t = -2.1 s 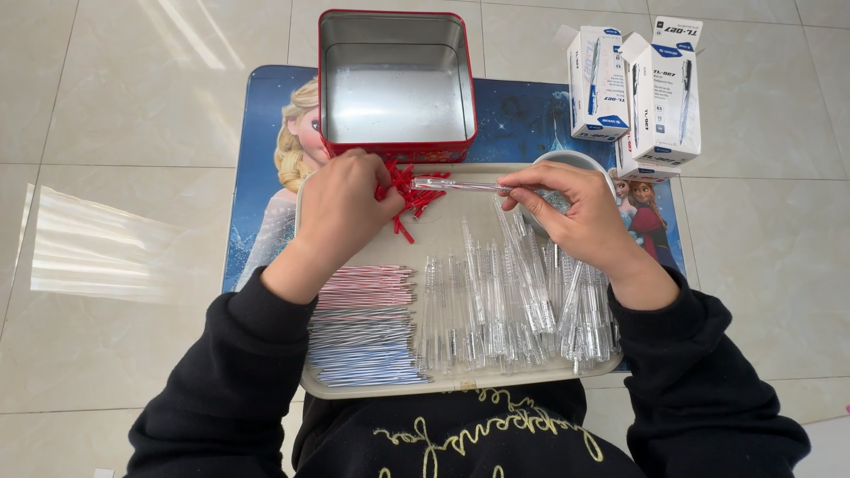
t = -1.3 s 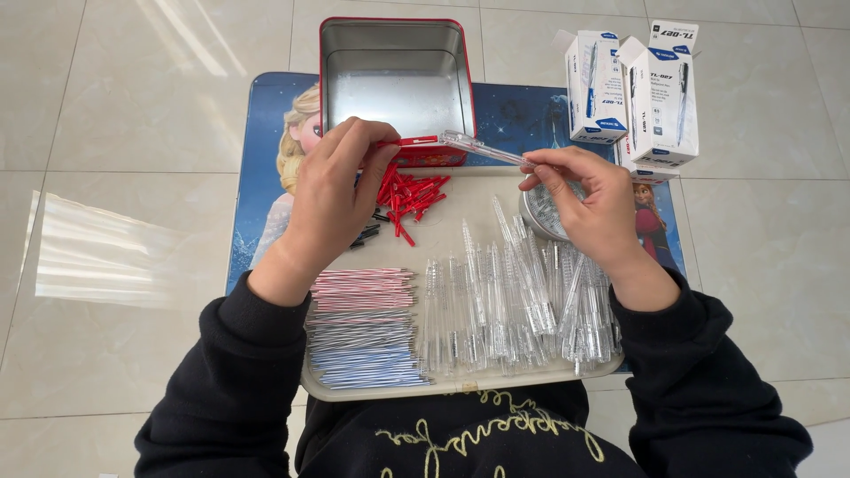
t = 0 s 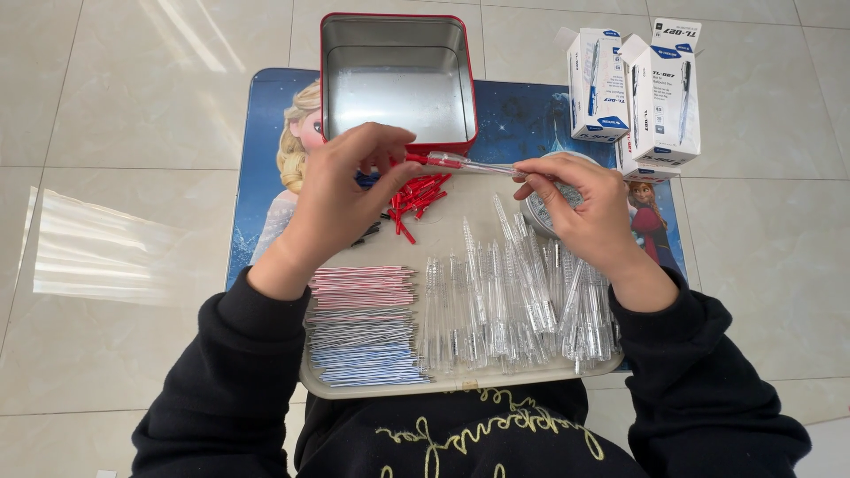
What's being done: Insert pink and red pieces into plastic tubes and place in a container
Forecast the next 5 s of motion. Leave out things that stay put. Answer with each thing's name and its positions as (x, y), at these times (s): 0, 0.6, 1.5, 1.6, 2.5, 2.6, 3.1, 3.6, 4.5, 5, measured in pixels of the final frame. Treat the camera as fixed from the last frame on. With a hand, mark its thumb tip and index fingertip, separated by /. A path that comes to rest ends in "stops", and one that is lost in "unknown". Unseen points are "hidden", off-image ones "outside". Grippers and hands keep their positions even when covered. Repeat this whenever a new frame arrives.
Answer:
clear pen tube with pink refill: (478, 166) (477, 172) (342, 88) (339, 92) (333, 113) stops
pink striped pen refill: hidden hidden hidden hidden hidden hidden hidden (379, 263) (408, 248) (412, 248)
left hand: (415, 165)/(416, 146) (414, 171)/(417, 156) (347, 116)/(344, 114) (349, 121)/(346, 119) (383, 250)/(380, 246) (381, 275)/(381, 266) (378, 277)/(383, 269) (381, 268)/(386, 262) (399, 258)/(414, 256) (407, 256)/(418, 252)
right hand: (533, 174)/(514, 170) (527, 181)/(511, 175) (541, 167)/(535, 147) (535, 173)/(526, 156) (474, 276)/(460, 279) (474, 274)/(461, 278) (463, 285)/(456, 282) (469, 279)/(463, 282) (463, 291)/(464, 292) (466, 287)/(460, 289)

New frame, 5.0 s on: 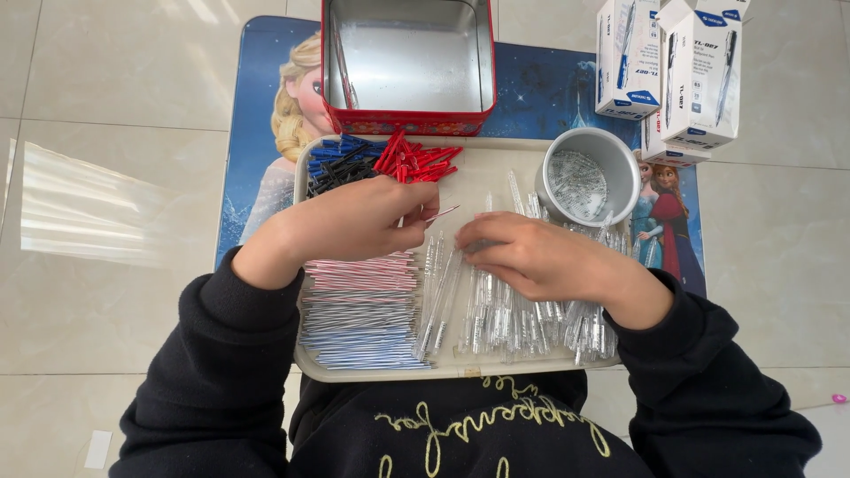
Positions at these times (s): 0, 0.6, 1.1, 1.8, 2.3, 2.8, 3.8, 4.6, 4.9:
pink striped pen refill: (422, 220) (438, 196) (401, 117) (406, 123) (420, 123) (455, 191) (516, 148) (497, 161) (495, 160)
clear plastic pen tube: (448, 281) (476, 239) (525, 112) (515, 122) (514, 122) (447, 191) (506, 136) (486, 154) (485, 155)
red plastic pen piece: hidden hidden hidden hidden hidden hidden (424, 142) (399, 119) (403, 120)
left hand: (418, 229)/(428, 225) (444, 202)/(458, 203) (405, 112)/(413, 117) (399, 121)/(415, 124) (407, 123)/(419, 122) (385, 154)/(439, 96) (421, 173)/(425, 143) (417, 115)/(394, 119) (418, 116)/(399, 124)
right hand: (476, 264)/(469, 265) (524, 231)/(543, 215) (590, 126)/(589, 105) (580, 130)/(578, 109) (579, 131)/(577, 111) (500, 200)/(490, 190) (533, 169)/(522, 156) (523, 175)/(507, 168) (521, 176)/(506, 168)

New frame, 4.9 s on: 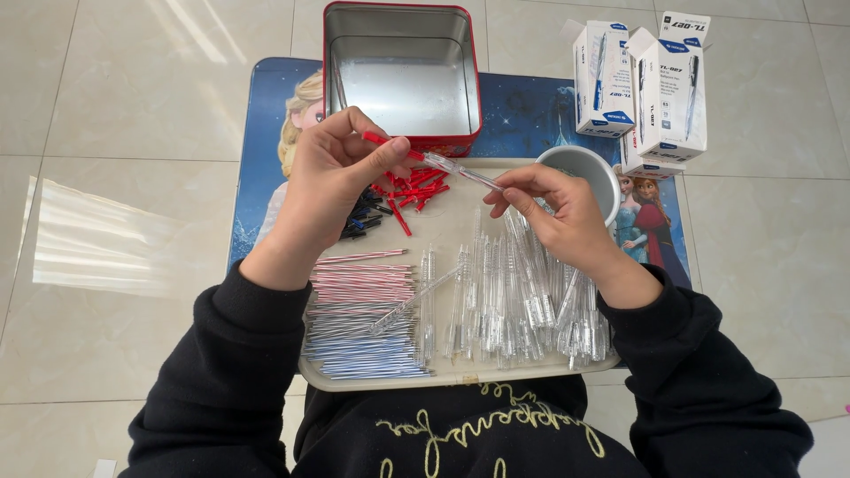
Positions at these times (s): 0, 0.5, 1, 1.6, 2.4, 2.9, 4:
pink striped pen refill: (481, 179) (473, 179) (475, 178) (472, 165) (479, 160) (449, 168) hidden
clear plastic pen tube: (471, 175) (465, 173) (467, 173) (458, 159) (466, 155) (436, 161) (368, 86)
red plastic pen piece: (394, 146) (401, 148) (409, 145) (408, 140) (415, 139) (382, 139) hidden
left hand: (407, 142)/(391, 149) (416, 147)/(410, 153) (384, 129)/(403, 163) (384, 124)/(419, 131) (398, 132)/(396, 127) (372, 116)/(363, 107) (379, 120)/(371, 126)
right hand: (505, 193)/(491, 186) (502, 195)/(488, 189) (505, 195)/(490, 188) (508, 191)/(500, 172) (513, 186)/(507, 166) (501, 203)/(495, 166) (470, 285)/(451, 282)

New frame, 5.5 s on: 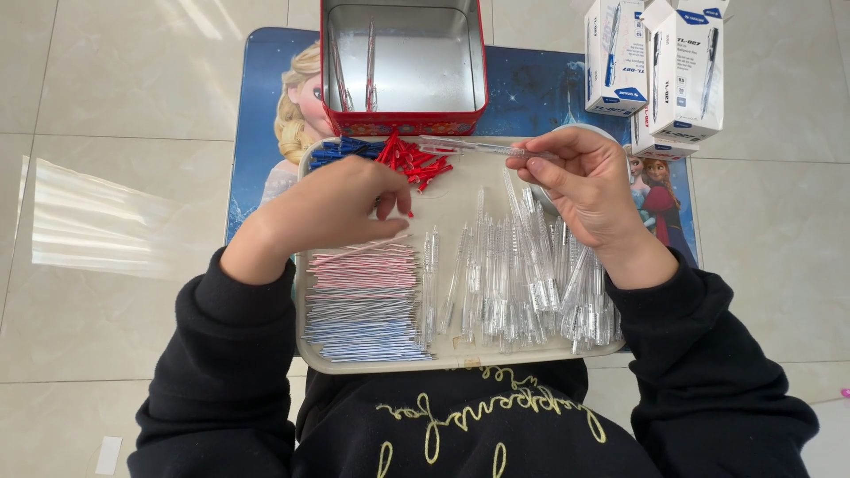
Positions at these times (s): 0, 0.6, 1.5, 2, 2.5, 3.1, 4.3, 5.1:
clear plastic pen tube: (478, 147) (472, 158) (628, 147) (642, 151) (533, 255) (421, 240) (467, 269) (453, 269)
pink striped pen refill: (365, 246) (371, 232) (379, 215) (384, 219) (370, 219) stops
clear pen tube with dark tint: hidden hidden (676, 289) (676, 289) hidden hidden (652, 293) hidden
left hand: (396, 229)/(403, 221) (382, 243)/(382, 226) (388, 228)/(380, 209) (391, 226)/(384, 206) (482, 332)/(506, 234) (400, 272)/(376, 285) (483, 307)/(451, 332) (454, 317)/(437, 316)
right hand: (530, 163)/(529, 146) (526, 168)/(525, 149) (655, 152)/(656, 133) (668, 139)/(675, 129) (583, 255)/(603, 254) (599, 267)/(600, 236) (637, 290)/(645, 269) (567, 265)/(581, 252)

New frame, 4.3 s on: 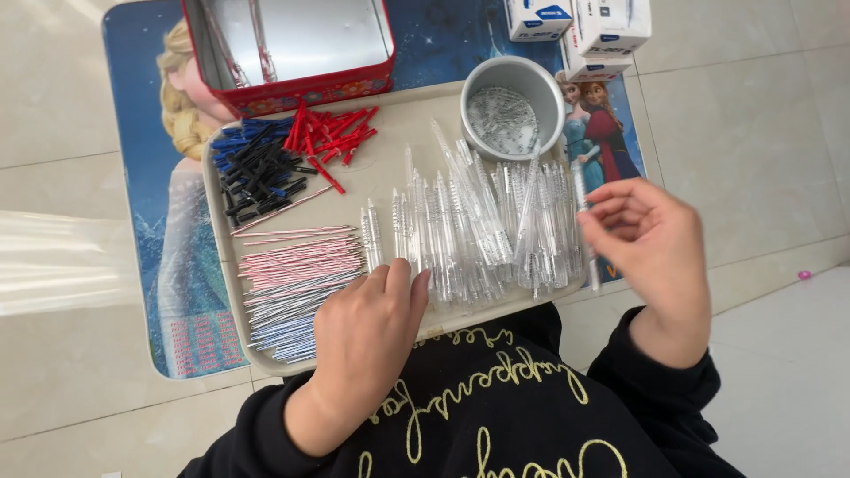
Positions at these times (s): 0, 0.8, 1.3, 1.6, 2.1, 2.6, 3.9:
left hand: (425, 274)/(395, 307) (400, 290)/(382, 293) (402, 301)/(386, 290) (404, 302)/(389, 292) (429, 310)/(391, 308) (424, 302)/(391, 298) (413, 289)/(401, 302)
right hand: (579, 224)/(584, 200) (501, 213)/(513, 197) (499, 219)/(500, 206) (493, 225)/(495, 212) (484, 235)/(486, 222) (479, 234)/(476, 227) (452, 248)/(447, 242)

